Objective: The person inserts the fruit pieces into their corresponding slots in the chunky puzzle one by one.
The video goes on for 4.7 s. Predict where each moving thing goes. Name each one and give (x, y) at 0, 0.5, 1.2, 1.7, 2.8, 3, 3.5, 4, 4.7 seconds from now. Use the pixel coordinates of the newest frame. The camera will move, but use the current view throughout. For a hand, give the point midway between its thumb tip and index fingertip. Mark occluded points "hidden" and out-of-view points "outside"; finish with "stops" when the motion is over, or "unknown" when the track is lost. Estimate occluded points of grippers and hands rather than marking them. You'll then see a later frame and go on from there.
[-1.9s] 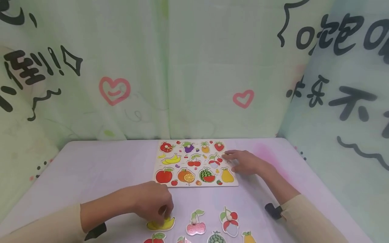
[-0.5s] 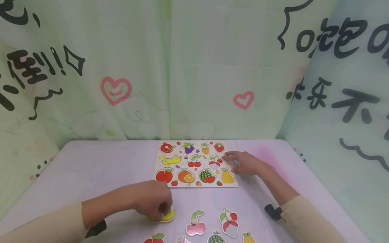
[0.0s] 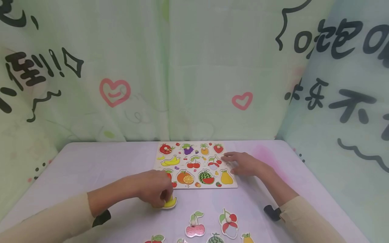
yellow banana puzzle piece: (166, 204) (166, 188) (167, 168) (170, 162) stops
left hand: (171, 203) (175, 187) (176, 168) (178, 163) (179, 162) (179, 163) (182, 164) (185, 170) (195, 192)

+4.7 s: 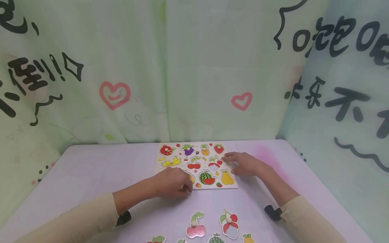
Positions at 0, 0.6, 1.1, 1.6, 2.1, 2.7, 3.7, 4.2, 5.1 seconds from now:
red cherry puzzle piece: (196, 226) (196, 226) (196, 228) (196, 226) (196, 211) (195, 193) (192, 165) stops
left hand: (195, 192) (201, 214) (203, 225) (203, 224) (202, 209) (200, 190) (199, 164) (200, 162) (202, 163)

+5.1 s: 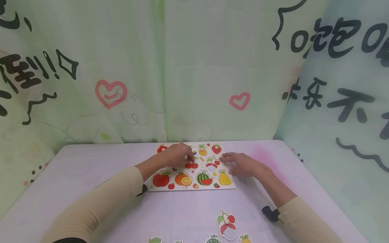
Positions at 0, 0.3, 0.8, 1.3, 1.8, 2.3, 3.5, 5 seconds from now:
red and white lychee puzzle piece: (227, 225) (227, 225) (227, 225) (227, 225) (227, 225) (227, 228) (222, 215) (212, 169)
left hand: (199, 163) (200, 162) (205, 169) (218, 190) (232, 213) (234, 221) (230, 210) (219, 166)

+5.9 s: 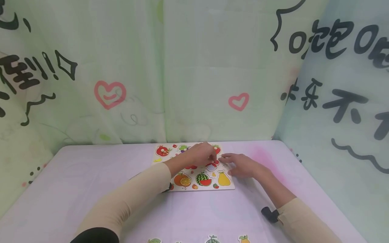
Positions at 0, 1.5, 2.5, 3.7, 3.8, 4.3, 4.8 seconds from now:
red apple puzzle piece: (154, 242) (154, 242) (154, 242) hidden hidden (155, 242) (154, 230)
left hand: (219, 161) (209, 169) (179, 213) outside outside (160, 242) (162, 227)

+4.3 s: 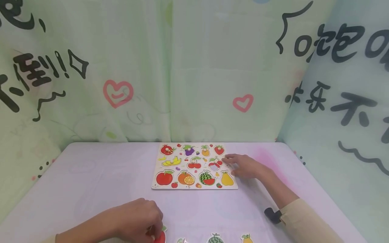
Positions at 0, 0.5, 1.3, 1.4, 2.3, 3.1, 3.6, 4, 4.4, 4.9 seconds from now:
red apple puzzle piece: (159, 238) (158, 226) (163, 187) (164, 183) (164, 178) stops
left hand: (164, 239) (166, 224) (171, 187) (171, 183) (173, 177) (173, 178) (177, 188) (183, 211) (188, 230) outside

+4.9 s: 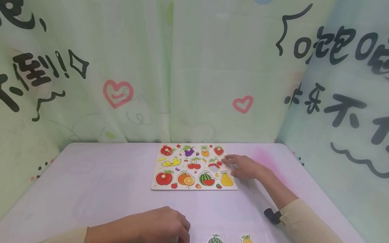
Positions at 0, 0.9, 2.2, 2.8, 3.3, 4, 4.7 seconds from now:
orange fruit puzzle piece: hidden hidden (182, 198) (185, 181) stops
left hand: outside outside (189, 194) (190, 179) stops

